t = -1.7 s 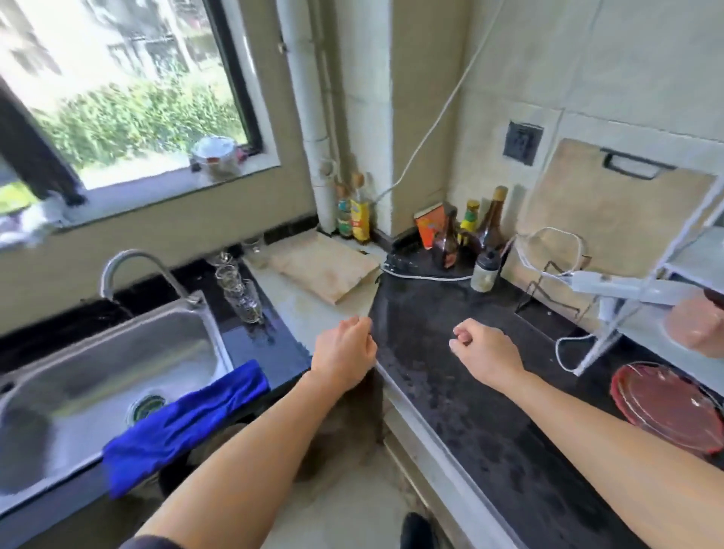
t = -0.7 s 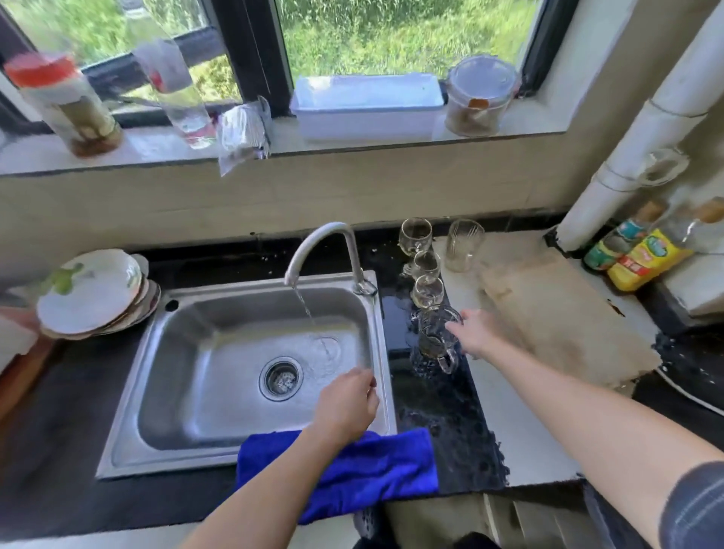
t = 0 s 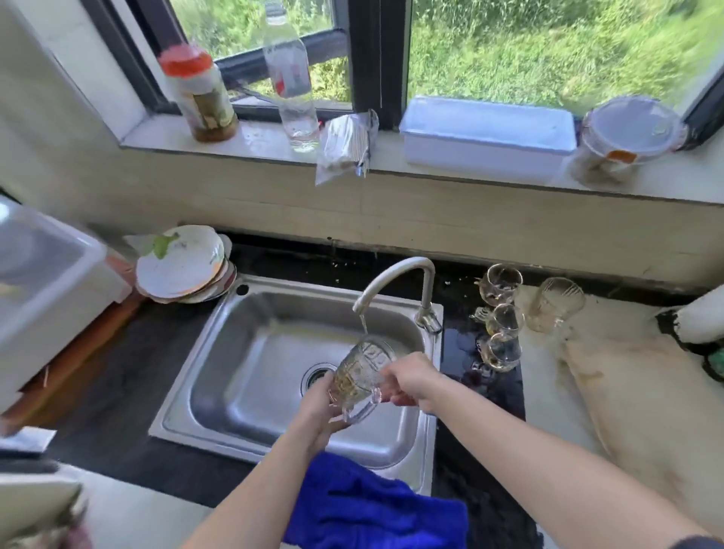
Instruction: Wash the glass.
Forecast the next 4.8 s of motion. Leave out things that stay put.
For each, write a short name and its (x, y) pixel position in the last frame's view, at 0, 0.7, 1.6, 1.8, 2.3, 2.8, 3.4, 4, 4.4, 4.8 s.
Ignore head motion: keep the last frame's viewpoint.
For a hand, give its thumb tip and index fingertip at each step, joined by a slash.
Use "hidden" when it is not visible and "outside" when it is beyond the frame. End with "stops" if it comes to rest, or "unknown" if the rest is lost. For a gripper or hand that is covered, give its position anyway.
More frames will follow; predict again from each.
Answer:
clear glass mug with handle: (360, 380) (358, 360) (352, 353) (342, 343) (349, 341) (350, 341) (343, 340) (340, 329) (347, 332) (352, 324)
left hand: (335, 375)/(352, 384) (333, 339)/(346, 346) (339, 333)/(355, 349) (328, 331)/(340, 337) (327, 322)/(346, 334) (331, 325)/(351, 340) (318, 309)/(349, 329) (324, 311)/(337, 320) (334, 297)/(323, 304) (320, 309)/(331, 318)
right hand: (391, 377)/(383, 385) (378, 348)/(375, 355) (364, 333)/(368, 329) (368, 341)/(367, 348) (371, 328)/(372, 338) (372, 320)/(368, 326) (364, 333)/(365, 339) (364, 331)/(363, 330) (360, 332)/(366, 315) (374, 324)/(371, 330)

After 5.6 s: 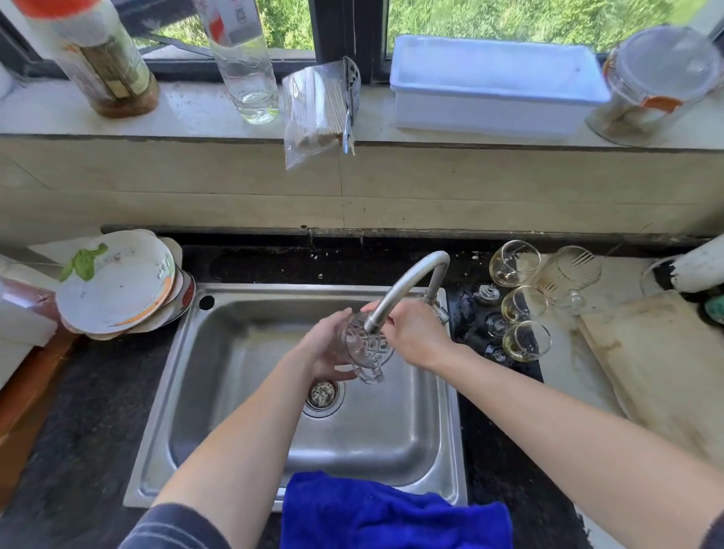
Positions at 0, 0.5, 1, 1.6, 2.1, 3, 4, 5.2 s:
clear glass mug with handle: (368, 342) (356, 316) (364, 329) (344, 327) (349, 346) (345, 341) (333, 339) (328, 350)
left hand: (350, 310)/(367, 332) (350, 288)/(354, 298) (359, 300)/(365, 311) (335, 297)/(340, 317) (347, 320)/(346, 335) (335, 328)/(339, 329) (316, 317)/(335, 328) (307, 339)/(316, 352)
right hand: (377, 314)/(369, 321) (378, 367)/(357, 328) (366, 368)/(353, 330) (365, 354)/(353, 342) (391, 384)/(369, 368) (371, 377)/(359, 369) (356, 383)/(348, 365) (380, 364)/(369, 326)

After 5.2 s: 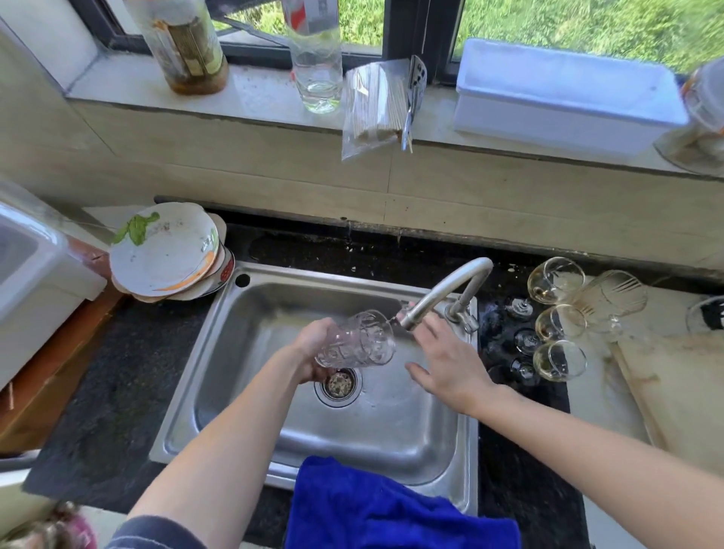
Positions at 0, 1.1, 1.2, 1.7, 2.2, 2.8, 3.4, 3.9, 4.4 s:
clear glass mug with handle: (356, 341) (400, 333) (400, 331) (393, 331) (392, 329) (417, 333) (422, 342) (437, 339) (417, 358)
left hand: (337, 328)/(344, 341) (372, 344)/(380, 338) (373, 345)/(378, 337) (366, 356)/(369, 336) (363, 352)/(373, 346) (391, 318)/(379, 310) (390, 316)/(397, 326) (408, 324)/(419, 325) (395, 324)/(387, 330)
right hand: (407, 362)/(400, 323) (410, 308)/(407, 306) (412, 306)/(402, 306) (406, 309)/(391, 310) (387, 324)/(397, 305) (425, 299)/(412, 301) (434, 304)/(424, 309) (452, 307)/(447, 313) (419, 319)/(398, 332)

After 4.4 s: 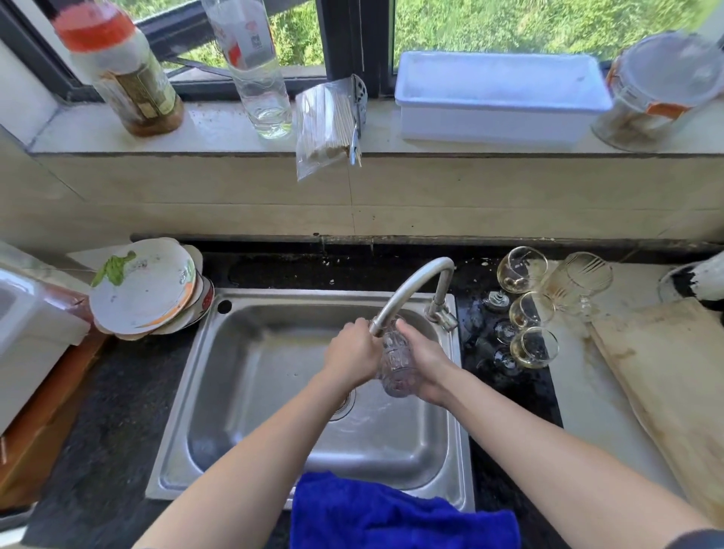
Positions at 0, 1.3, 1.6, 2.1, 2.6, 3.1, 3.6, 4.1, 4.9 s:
clear glass mug with handle: (396, 362) (386, 333) (395, 344) (378, 345) (378, 354) (386, 352) (413, 351) (361, 350) (385, 353)
left hand: (370, 331)/(365, 338) (357, 320)/(363, 331) (364, 332)/(366, 336) (346, 342)/(355, 347) (341, 335)/(344, 345) (361, 316)/(364, 326) (376, 331)/(384, 337) (326, 315)/(329, 333) (360, 359)/(361, 365)
right hand: (393, 323)/(376, 339) (387, 325)/(402, 321) (406, 316)/(398, 323) (381, 318)/(375, 318) (386, 313)/(372, 322) (392, 312)/(380, 321) (411, 309)/(399, 321) (350, 328)/(360, 313) (384, 316)/(375, 324)

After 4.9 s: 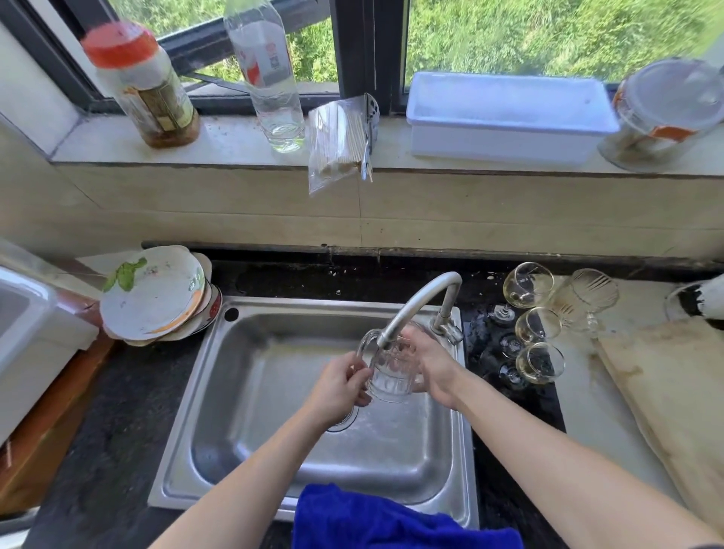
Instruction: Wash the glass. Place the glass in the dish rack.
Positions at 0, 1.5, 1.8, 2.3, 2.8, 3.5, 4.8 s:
clear glass mug with handle: (391, 366) (376, 367) (417, 374) outside hidden hidden hidden
left hand: (366, 371)/(367, 377) (343, 375)/(340, 368) (383, 374)/(382, 375) (651, 497)/(632, 494) unknown
right hand: (391, 329)/(382, 336) (387, 356)/(397, 379) (426, 374)/(439, 405) outside unknown

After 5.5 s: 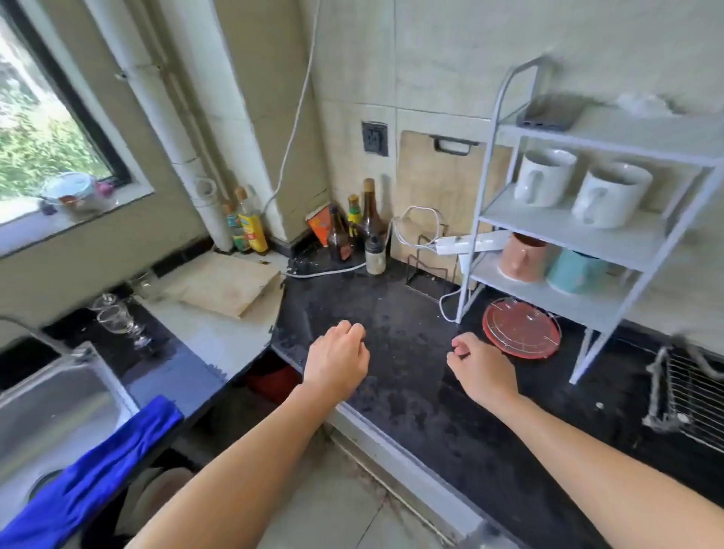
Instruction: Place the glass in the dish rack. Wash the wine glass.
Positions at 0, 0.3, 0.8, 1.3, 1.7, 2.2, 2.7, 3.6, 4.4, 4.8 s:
small stemmed wine glass: (120, 323) (120, 323) (120, 323) (118, 321) (91, 333) (14, 422) outside (1, 408) outside outside
left hand: (362, 338)/(360, 335) (233, 334)/(234, 331) (103, 372)/(105, 374) (18, 402)/(25, 402) (12, 409)/(20, 411) outside/(4, 453) outside outside outside outside
right hand: (451, 352)/(452, 343) (316, 322)/(318, 316) (168, 329)/(171, 322) (96, 332)/(121, 309) (62, 337)/(88, 322) outside outside outside outside outside

